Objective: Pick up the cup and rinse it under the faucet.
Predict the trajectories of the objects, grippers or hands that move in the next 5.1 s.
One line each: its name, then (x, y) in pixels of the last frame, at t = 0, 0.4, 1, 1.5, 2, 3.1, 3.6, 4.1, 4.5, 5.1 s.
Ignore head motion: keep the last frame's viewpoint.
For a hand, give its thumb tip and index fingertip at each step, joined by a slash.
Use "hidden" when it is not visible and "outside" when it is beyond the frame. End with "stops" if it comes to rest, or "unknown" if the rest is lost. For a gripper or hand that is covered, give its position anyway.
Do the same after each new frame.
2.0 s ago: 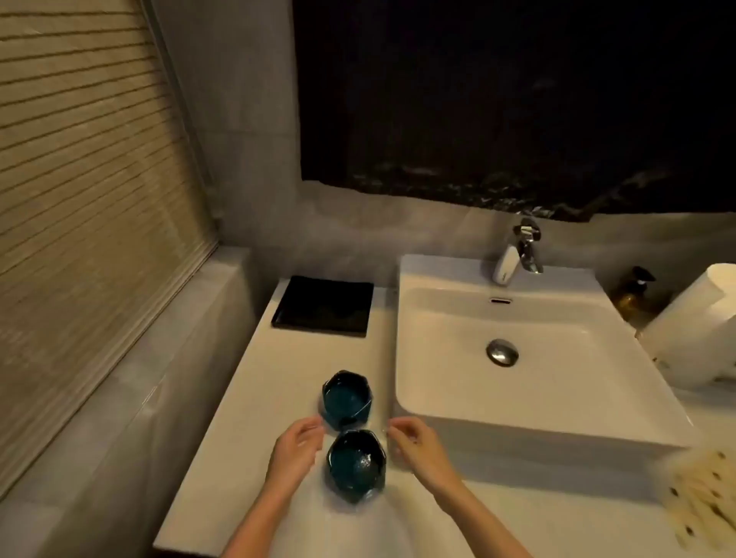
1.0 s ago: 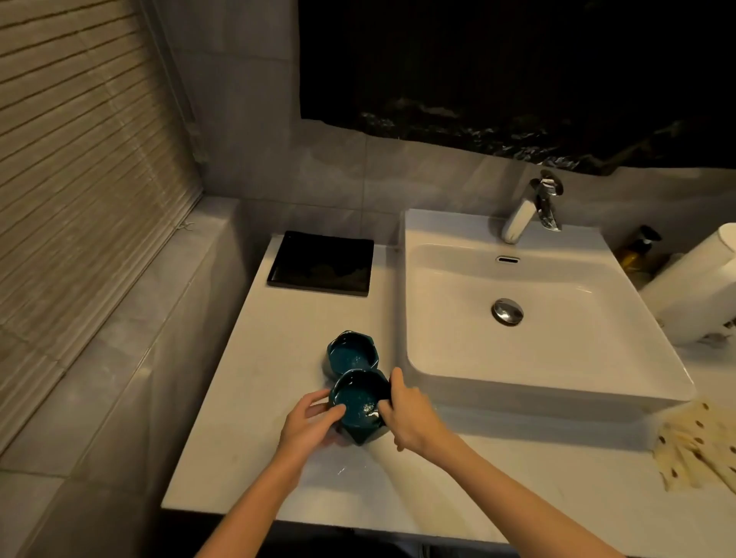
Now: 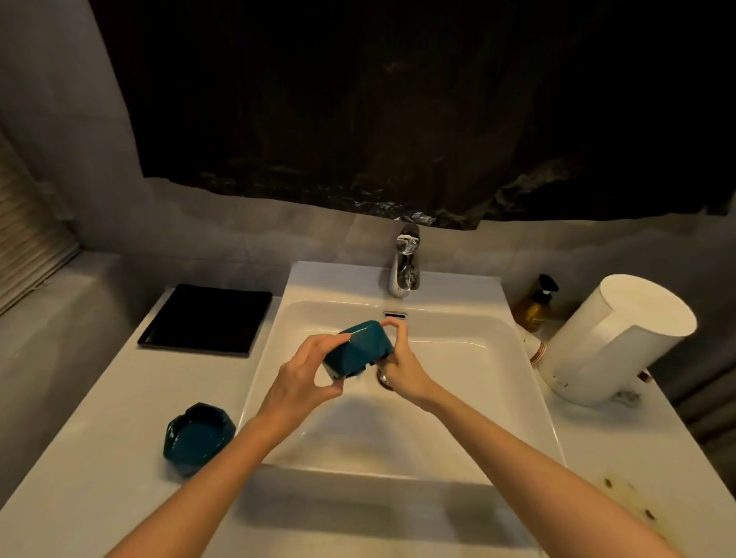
teal faceted ceramic cup: (358, 349) (371, 344) (385, 338) (398, 330) (398, 325) (391, 326) (395, 332) stops
left hand: (345, 384)/(346, 332) (359, 379)/(362, 331) (366, 331)/(366, 311) (388, 312)/(389, 307) (392, 309)/(390, 308) (384, 303)/(380, 287) (389, 308)/(388, 289) (385, 306)/(382, 282) (385, 307)/(384, 283) (386, 309)/(386, 288)
right hand: (380, 359)/(379, 326) (392, 350)/(386, 319) (407, 333)/(402, 343) (426, 302)/(427, 310) (405, 248)/(400, 230) (408, 339)/(391, 324) (387, 349)/(382, 310) (395, 341)/(394, 320) (397, 343)/(385, 332) (387, 350)/(377, 321)

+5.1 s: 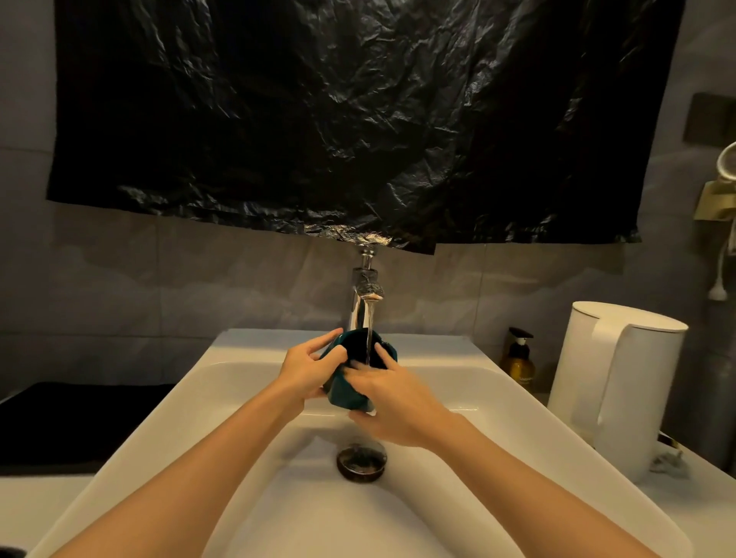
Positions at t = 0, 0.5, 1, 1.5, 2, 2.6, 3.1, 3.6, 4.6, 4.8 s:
teal faceted ceramic cup: (357, 368) (357, 373) (358, 380) (357, 382) (347, 382) (348, 373) (352, 369) (354, 370) (351, 367) (353, 373)
left hand: (345, 349)/(343, 328) (344, 351)/(344, 335) (349, 359)/(354, 360) (349, 356)/(351, 347) (339, 353)/(336, 338) (338, 344)/(338, 328) (344, 351)/(341, 325) (348, 349)/(351, 331) (339, 339)/(340, 322) (347, 342)/(349, 326)
right hand: (350, 407)/(333, 364) (350, 406)/(337, 361) (353, 419)/(351, 377) (355, 420)/(345, 367) (360, 415)/(349, 404) (366, 399)/(362, 389) (356, 399)/(347, 384) (346, 407)/(344, 352) (358, 387)/(364, 354) (364, 370)/(360, 368)

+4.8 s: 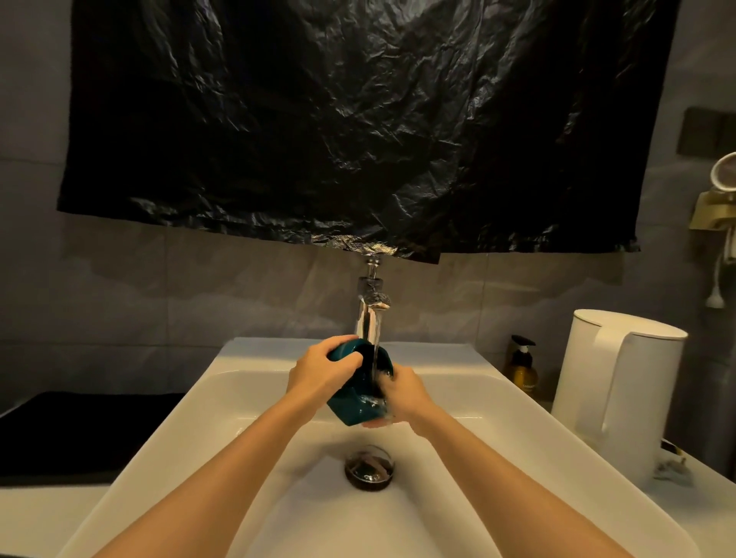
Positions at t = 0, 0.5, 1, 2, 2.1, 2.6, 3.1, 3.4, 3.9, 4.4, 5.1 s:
teal faceted ceramic cup: (360, 381) (355, 396) (368, 370) (365, 382) (365, 384) (362, 389) (370, 382) (365, 371) (365, 376) (368, 377) (362, 376)
left hand: (354, 350)/(356, 334) (355, 362)/(364, 353) (356, 376)/(352, 351) (358, 364)/(359, 336) (358, 365)/(360, 338) (356, 368)/(366, 343) (382, 355)/(372, 331) (357, 359)/(363, 323) (368, 352)/(366, 324) (368, 356)/(368, 326) (368, 365)/(353, 330)
right hand: (371, 378)/(367, 376) (376, 392)/(365, 392) (383, 367)/(377, 353) (378, 381)/(372, 376) (382, 378)/(377, 385) (377, 400)/(367, 366) (393, 373)/(389, 363) (373, 375)/(373, 364) (380, 383)/(370, 366) (379, 388)/(373, 365) (369, 383)/(362, 379)

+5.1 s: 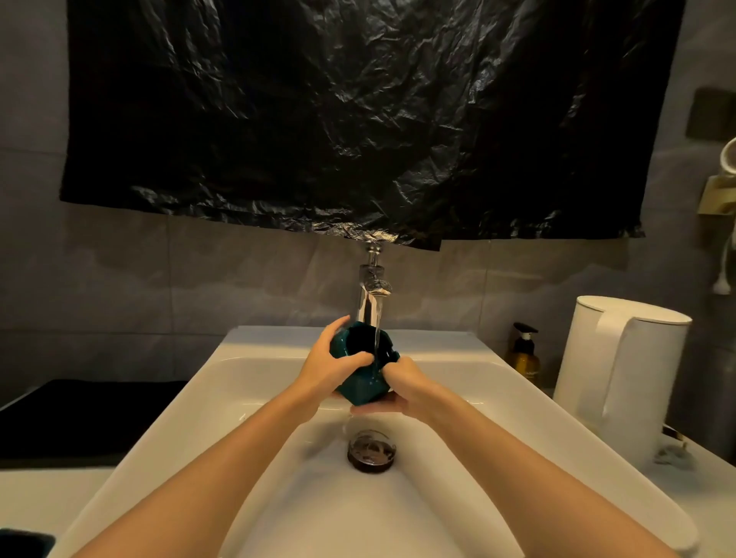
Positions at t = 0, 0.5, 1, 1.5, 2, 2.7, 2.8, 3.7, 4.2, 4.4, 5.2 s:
teal faceted ceramic cup: (363, 362) (360, 370) (363, 365) (363, 362) (365, 367) (357, 383) (353, 385) (354, 378) (359, 378) (362, 369) (367, 369)
left hand: (369, 351)/(355, 317) (348, 348)/(360, 323) (365, 334)/(363, 316) (357, 352)/(360, 313) (356, 347)/(365, 318) (348, 349)/(363, 334) (349, 350)/(363, 334) (342, 352)/(356, 331) (362, 347)/(359, 318) (360, 350)/(361, 321) (360, 370)/(362, 343)
right hand: (370, 369)/(364, 365) (372, 379)/(361, 360) (387, 356)/(375, 359) (374, 370)/(376, 363) (387, 355)/(382, 362) (374, 358)/(364, 353) (373, 360)/(365, 358) (376, 383)/(364, 365) (384, 364)/(379, 375) (363, 374)/(361, 368) (386, 352)/(378, 354)

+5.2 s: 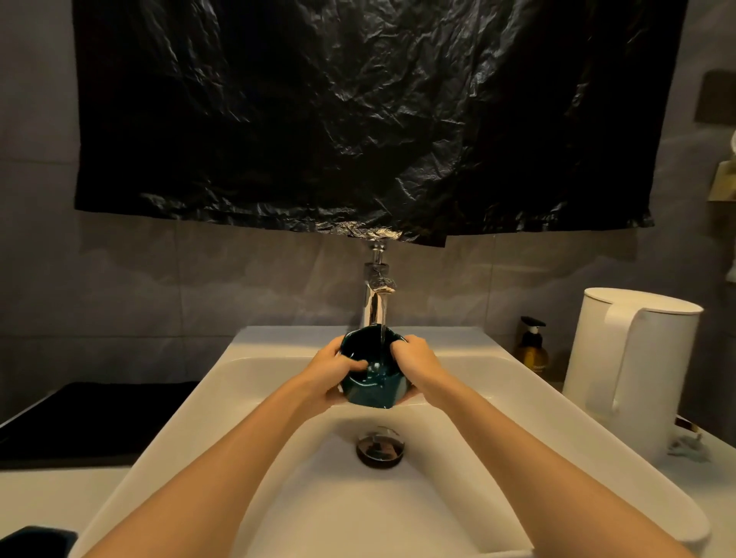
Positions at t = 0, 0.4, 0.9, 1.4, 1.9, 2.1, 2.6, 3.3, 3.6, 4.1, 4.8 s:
teal faceted ceramic cup: (374, 366) (377, 379) (386, 376) (399, 380) (388, 375) (386, 357) (384, 363) (389, 364) (384, 368) (378, 367) (380, 353)
left hand: (367, 367)/(368, 341) (368, 353)/(362, 345) (366, 361)/(369, 355) (371, 365)/(381, 351) (374, 371)/(374, 360) (397, 376)/(384, 371) (373, 380)/(370, 354) (372, 384)/(381, 346) (368, 382)/(372, 346) (355, 355)/(370, 327) (363, 359)/(356, 337)
right hand: (392, 349)/(385, 351) (389, 355)/(386, 357) (402, 349)/(403, 347) (411, 351)/(414, 351) (408, 350)/(404, 348) (414, 344)/(409, 335) (388, 362)/(398, 348) (377, 359)/(403, 342) (377, 364)/(389, 340) (369, 388)/(378, 346) (401, 347)/(400, 332)

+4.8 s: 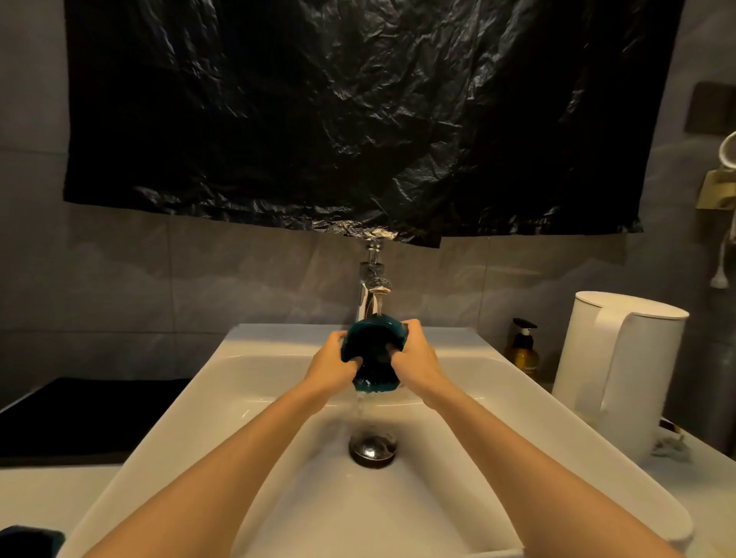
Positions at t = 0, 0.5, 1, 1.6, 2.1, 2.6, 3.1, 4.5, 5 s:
teal faceted ceramic cup: (374, 353) (385, 339) (370, 343) (389, 363) (384, 356) (387, 353) (383, 354) (375, 358) (384, 355)
left hand: (357, 359)/(350, 336) (372, 327)/(377, 330) (364, 320)/(350, 312) (389, 332)/(394, 341) (391, 334)/(393, 341) (386, 331)/(391, 337) (383, 330)/(391, 330) (386, 356)/(385, 340) (396, 353)/(395, 341)
right hand: (395, 348)/(394, 332) (402, 347)/(399, 310) (368, 331)/(367, 328) (386, 325)/(372, 354) (387, 321)/(369, 348) (390, 315)/(382, 330) (387, 319)/(378, 325) (370, 326)/(368, 326) (387, 320)/(365, 347)

